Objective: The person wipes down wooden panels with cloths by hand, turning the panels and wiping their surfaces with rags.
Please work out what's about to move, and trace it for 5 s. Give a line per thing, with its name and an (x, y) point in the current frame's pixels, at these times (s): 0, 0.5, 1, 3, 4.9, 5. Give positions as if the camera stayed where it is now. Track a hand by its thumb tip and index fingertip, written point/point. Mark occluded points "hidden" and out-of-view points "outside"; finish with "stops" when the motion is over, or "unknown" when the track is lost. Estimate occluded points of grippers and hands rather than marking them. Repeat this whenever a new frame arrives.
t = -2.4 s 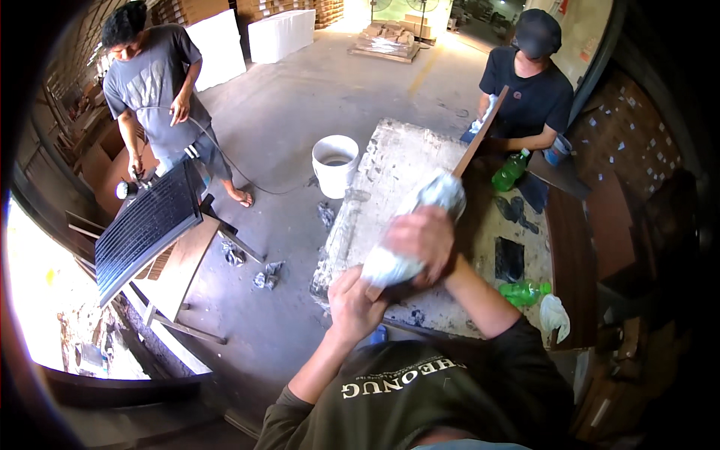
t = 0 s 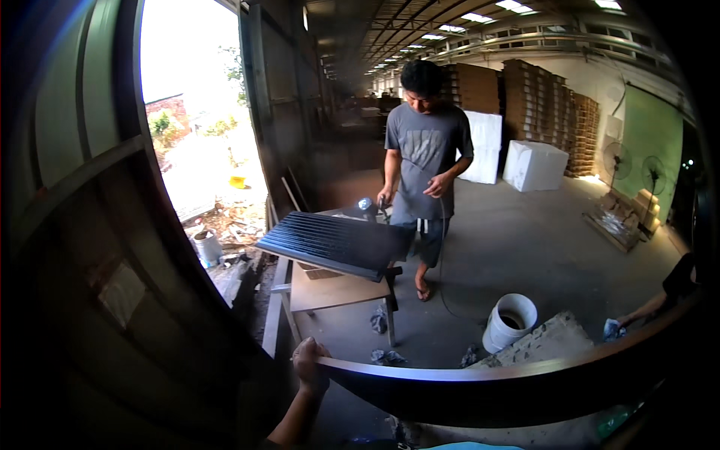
brown slatted wooden panel: (506, 388) (588, 340) (638, 300) (461, 228) hidden hidden
left hand: (314, 340)/(319, 353) (418, 365)/(425, 373) (560, 317)/(562, 278) (344, 282)/(372, 241) unknown

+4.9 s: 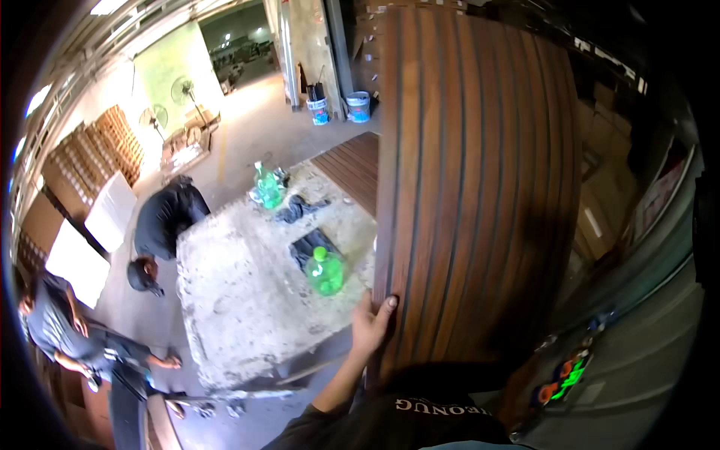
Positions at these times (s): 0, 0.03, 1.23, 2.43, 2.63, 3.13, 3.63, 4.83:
brown slatted wooden panel: (478, 202) (489, 207) (420, 193) (410, 200) (413, 195) (405, 199) (413, 196) (388, 168)
pale blue-white cloth: hidden hidden (504, 173) (479, 223) (479, 222) (478, 223) (473, 208) (402, 210)
white cloth: (389, 242) (389, 242) (387, 253) (269, 182) stops
left hand: (386, 294)/(381, 292) (398, 296)/(392, 294) (387, 250)/(384, 239) (399, 277)/(381, 281) (414, 267)/(401, 269) (407, 258)/(395, 263) (413, 296)/(402, 298) (344, 440)/(339, 438)
right hand: (520, 353)/(527, 350) (528, 352)/(533, 349) (497, 175)/(499, 177) (483, 216)/(482, 205) (483, 215)/(481, 205) (478, 221)/(479, 216) (473, 188)/(467, 180) (277, 233)/(292, 220)

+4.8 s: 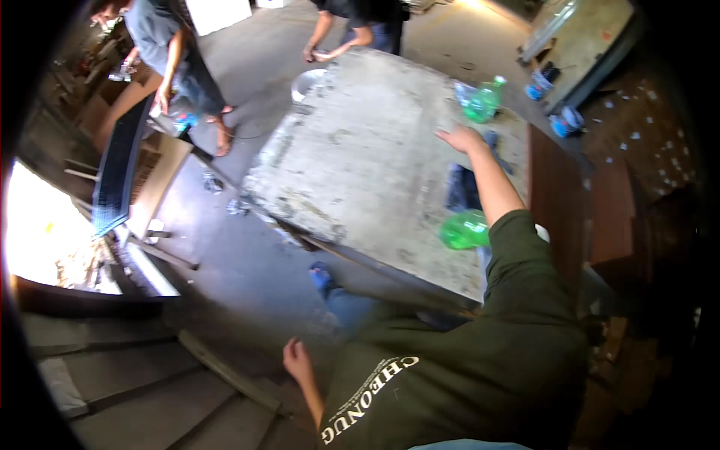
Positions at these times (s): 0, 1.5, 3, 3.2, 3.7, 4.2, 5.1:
stained blue-grey rag: (462, 189) (177, 146) (160, 147) (152, 143) (161, 130) (172, 134) (177, 126)
left hand: (298, 345)/(295, 339) (187, 154)/(191, 152) (167, 155)/(166, 154) (152, 151)/(153, 149) (152, 154)/(153, 154) (174, 149)/(176, 132) (169, 179)/(173, 167)
right hand: (437, 138)/(456, 141) (200, 160)/(206, 158) (194, 144)/(193, 147) (190, 146)/(190, 148) (204, 109)/(203, 110) (177, 109)/(177, 114) (179, 92)/(178, 89)

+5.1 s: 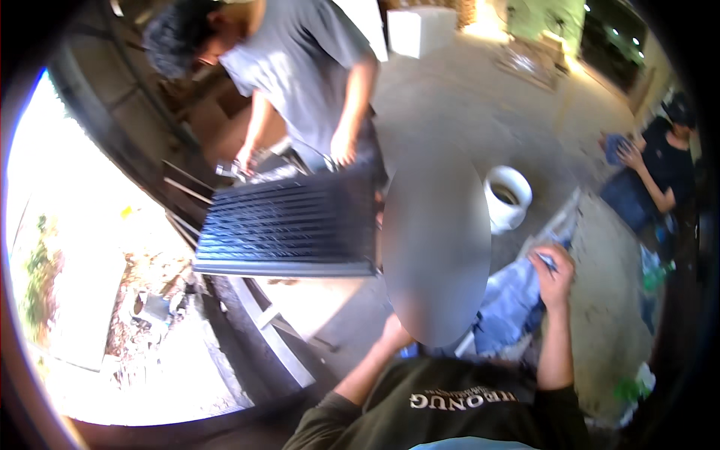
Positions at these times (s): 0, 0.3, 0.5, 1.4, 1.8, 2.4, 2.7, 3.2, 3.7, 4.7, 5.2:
stained blue-grey rag: (509, 301) (500, 295) (514, 304) (489, 282) (501, 276) (473, 293) (457, 291) (478, 303) (481, 303) (452, 295) (433, 288)
left hand: (423, 323)/(430, 309) (468, 308)/(466, 291) (433, 316)/(431, 310) (430, 295)/(431, 290) (416, 299)/(418, 295) (433, 309)/(435, 297) (414, 305)/(415, 298) (480, 309)/(479, 298) (486, 294)/(492, 283) (444, 293)/(440, 261) (421, 283)/(411, 263)
right hand: (525, 258)/(529, 255) (503, 273)/(511, 267) (541, 260)/(547, 257) (522, 248)/(526, 242) (531, 241)/(535, 235) (505, 253)/(509, 247) (501, 263)/(502, 259) (495, 269)/(493, 260) (494, 286)/(482, 271) (484, 279)/(452, 264) (479, 277)/(437, 268)

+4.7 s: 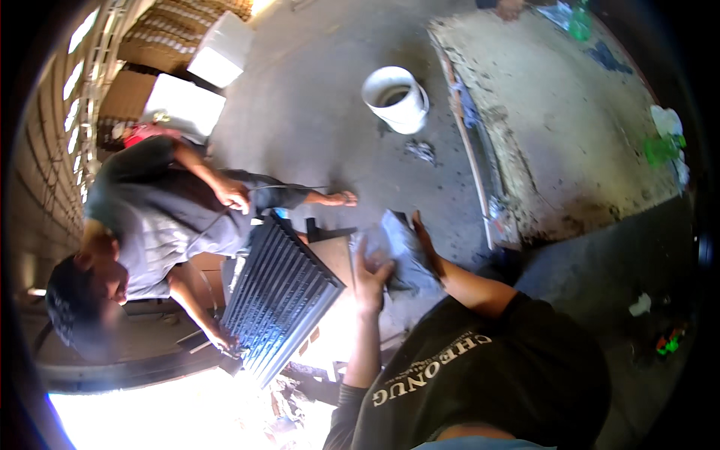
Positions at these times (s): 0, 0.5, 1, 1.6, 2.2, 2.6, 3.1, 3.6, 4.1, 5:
stained blue-grey rag: (399, 253) (381, 262) (391, 226) (375, 125) (385, 89) (386, 101) (399, 97) (408, 109) (404, 106) (414, 73)
left hand: (388, 263)/(363, 238) (365, 271)/(350, 257) (373, 233)/(375, 229) (366, 126)/(367, 127) (370, 87)/(374, 91) (369, 96)/(372, 99) (385, 98)/(384, 99) (398, 111)/(398, 113) (399, 110)/(398, 112) (382, 209)/(381, 212)
right hand: (416, 210)/(376, 229) (406, 216)/(370, 242) (408, 178)/(380, 204) (379, 113)/(375, 116) (391, 84)/(392, 84) (396, 99)/(405, 103) (408, 99)/(415, 96) (414, 110)/(415, 107) (409, 105)/(408, 103) (426, 65)/(420, 61)

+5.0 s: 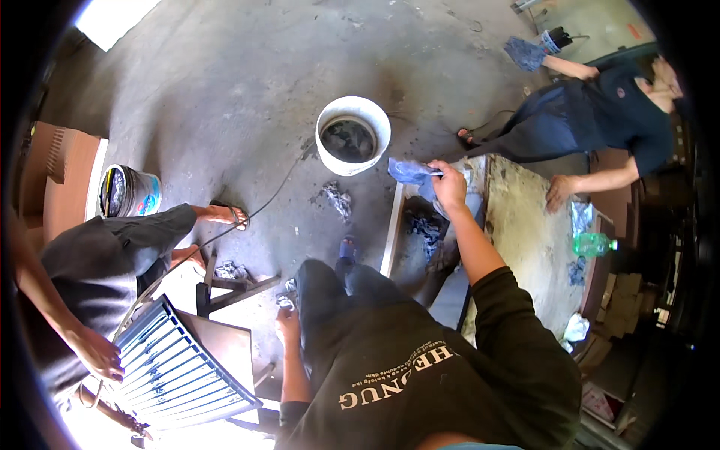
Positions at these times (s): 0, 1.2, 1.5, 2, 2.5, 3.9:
stained blue-grey rag: (412, 172) (389, 341) (370, 363) (332, 398) (299, 425) outside
left hand: (294, 310)/(290, 306) (341, 419)/(335, 414) (342, 420)/(337, 414) (334, 403)/(312, 399) (296, 429)/(291, 425) outside
right hand: (433, 175)/(430, 165) (411, 333)/(404, 329) (391, 357)/(383, 356) (348, 395)/(339, 397) (305, 426)/(297, 419) outside

